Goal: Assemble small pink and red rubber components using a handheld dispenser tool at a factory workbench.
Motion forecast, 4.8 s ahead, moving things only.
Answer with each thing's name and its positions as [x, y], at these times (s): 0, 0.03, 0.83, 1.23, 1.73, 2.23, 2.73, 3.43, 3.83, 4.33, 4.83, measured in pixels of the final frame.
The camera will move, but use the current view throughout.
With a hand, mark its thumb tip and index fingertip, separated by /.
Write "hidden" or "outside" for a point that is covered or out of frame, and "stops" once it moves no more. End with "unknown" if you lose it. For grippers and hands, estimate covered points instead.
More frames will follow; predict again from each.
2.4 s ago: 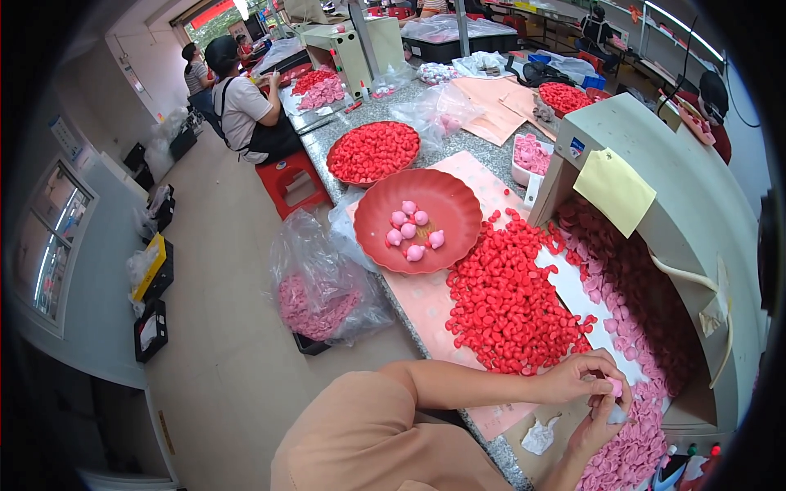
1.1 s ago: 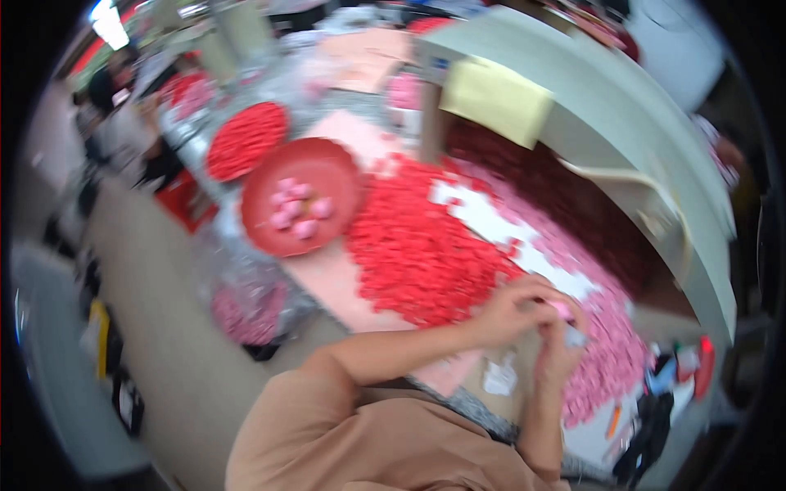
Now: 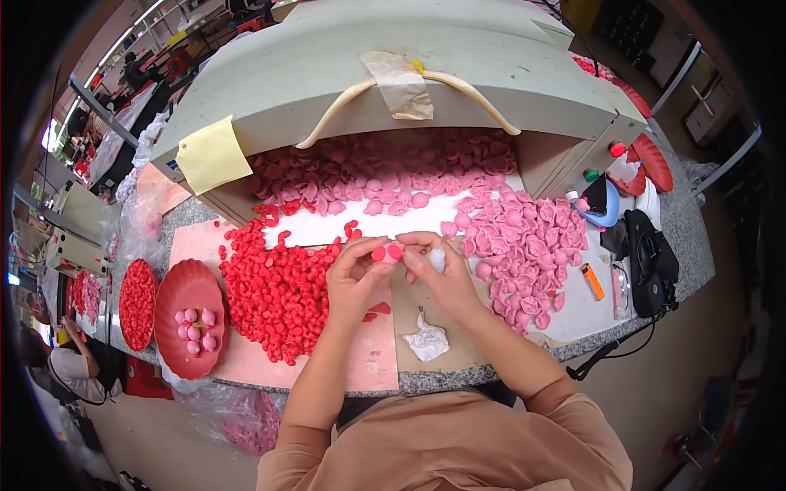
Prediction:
right hand: [408, 254]/[399, 252] [406, 258]/[398, 249] [400, 273]/[397, 247] [406, 258]/[400, 236] [411, 256]/[401, 238] [408, 255]/[401, 232] [412, 256]/[404, 230] [410, 259]/[402, 236] [409, 257]/[401, 233] [409, 257]/[400, 235] [410, 250]/[404, 232]

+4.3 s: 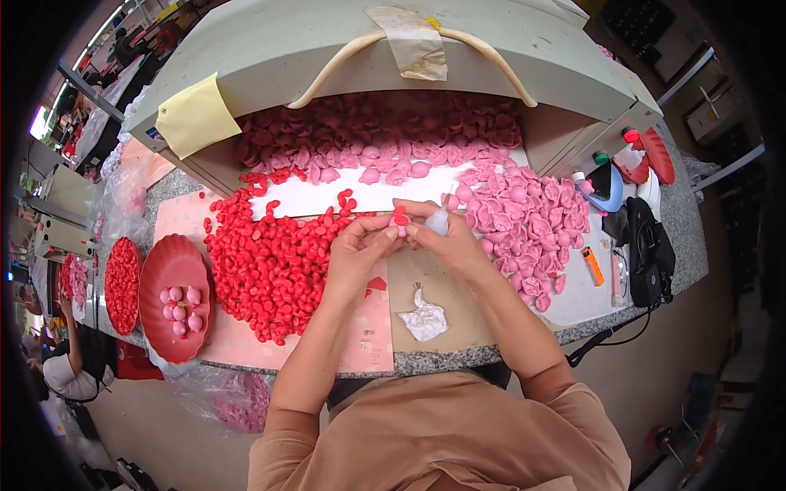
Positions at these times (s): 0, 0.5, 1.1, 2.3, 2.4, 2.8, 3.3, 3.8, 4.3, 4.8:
small translucent glue bottle: [436, 223] [437, 220] [435, 221] [441, 217] [453, 217] [449, 213] [449, 213] [431, 219] [434, 224] [434, 225]
round pink toy with red feet: [399, 222] [398, 221] [396, 222] [405, 221] [416, 218] [410, 216] [411, 213] [395, 221] [400, 226] [398, 228]
left hand: [392, 229]/[393, 219] [389, 228]/[392, 218] [389, 228]/[390, 221] [399, 224]/[401, 221] [408, 222]/[408, 221] [404, 218]/[404, 220] [406, 218]/[403, 220] [388, 227]/[390, 222] [387, 223]/[393, 212] [385, 229]/[392, 215]
right hand: [408, 231]/[398, 206] [410, 223]/[403, 203] [408, 224]/[400, 207] [416, 220]/[409, 204] [423, 217]/[416, 200] [421, 212]/[414, 197] [421, 211]/[413, 196] [406, 221]/[400, 206] [409, 224]/[401, 218] [408, 226]/[399, 219]

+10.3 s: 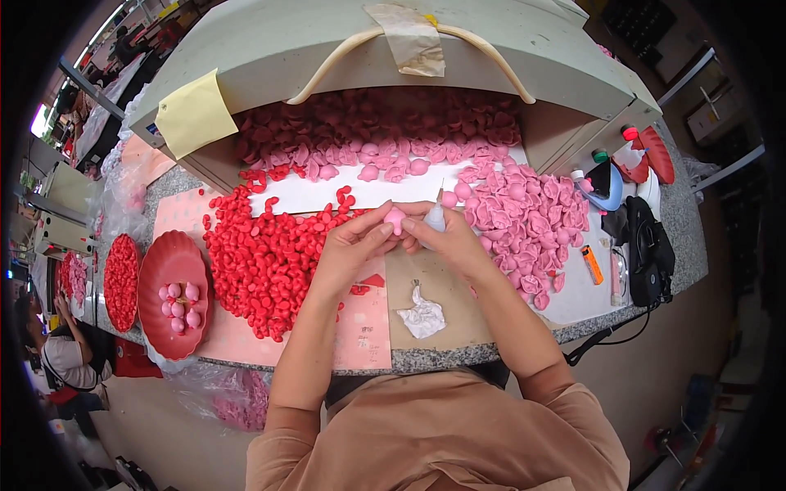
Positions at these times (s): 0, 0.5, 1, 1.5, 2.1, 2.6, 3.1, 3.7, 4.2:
right hand: [406, 223]/[396, 210] [406, 227]/[394, 209] [406, 228]/[394, 207] [406, 228]/[394, 208] [405, 230]/[394, 211] [404, 230]/[393, 211] [405, 231]/[393, 212] [404, 229]/[393, 211] [413, 217]/[404, 229]

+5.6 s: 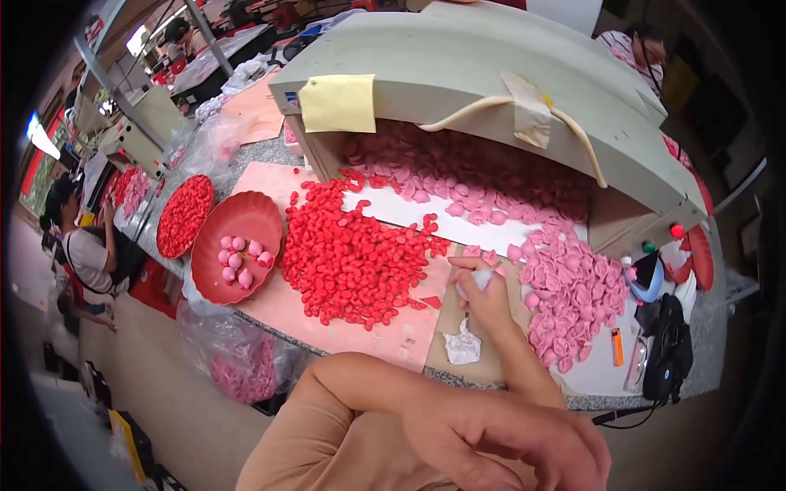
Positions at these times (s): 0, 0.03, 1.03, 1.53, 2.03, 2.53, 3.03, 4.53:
small translucent glue bottle: [479, 280] [482, 281] [506, 266] [451, 275] [503, 255] [524, 261] [504, 265] [515, 267]
pink rubber half shell: hidden hidden [400, 208] hidden hidden hidden [460, 245] hidden
left hand: outside outside [405, 200]/[413, 190] [381, 198]/[395, 190] [468, 235]/[469, 238] [477, 242]/[481, 239] [457, 241]/[463, 234] [485, 253]/[490, 256]
right hand: [463, 272]/[455, 265] [464, 272]/[456, 264] [491, 255]/[493, 251] [448, 279]/[449, 263] [477, 250]/[487, 238] [492, 254]/[488, 246] [479, 258]/[476, 247] [493, 258]/[487, 253]

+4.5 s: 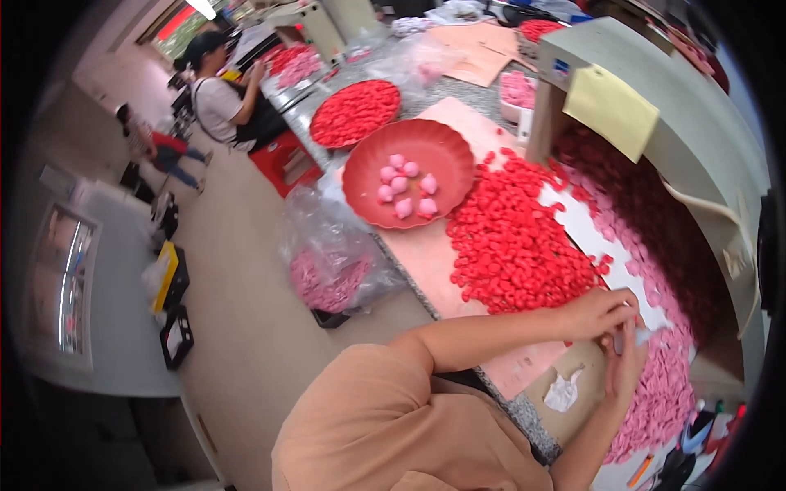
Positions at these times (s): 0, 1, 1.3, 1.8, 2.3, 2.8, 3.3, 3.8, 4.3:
small translucent glue bottle: [639, 338] [624, 333] [631, 331] [635, 310] [651, 336] [645, 330] [645, 330] [642, 330] [638, 330]
pink rubber half shell: hidden [635, 302] [624, 291] [605, 273] [609, 293] [608, 297] stops
small red rubber feet piece: hidden hidden hidden [597, 266] [604, 283] stops
left hand: [630, 312]/[629, 316] [626, 316]/[647, 290] [614, 274]/[623, 255] [597, 257]/[610, 255] [605, 273]/[616, 281] [607, 276]/[618, 284] stops
right hand: [629, 318]/[623, 309] [644, 311]/[633, 295] [622, 315]/[619, 311] [634, 315]/[639, 307] [648, 330]/[650, 332] [640, 324]/[643, 327] [640, 324]/[643, 326] [636, 323]/[642, 326] [630, 324]/[639, 326]

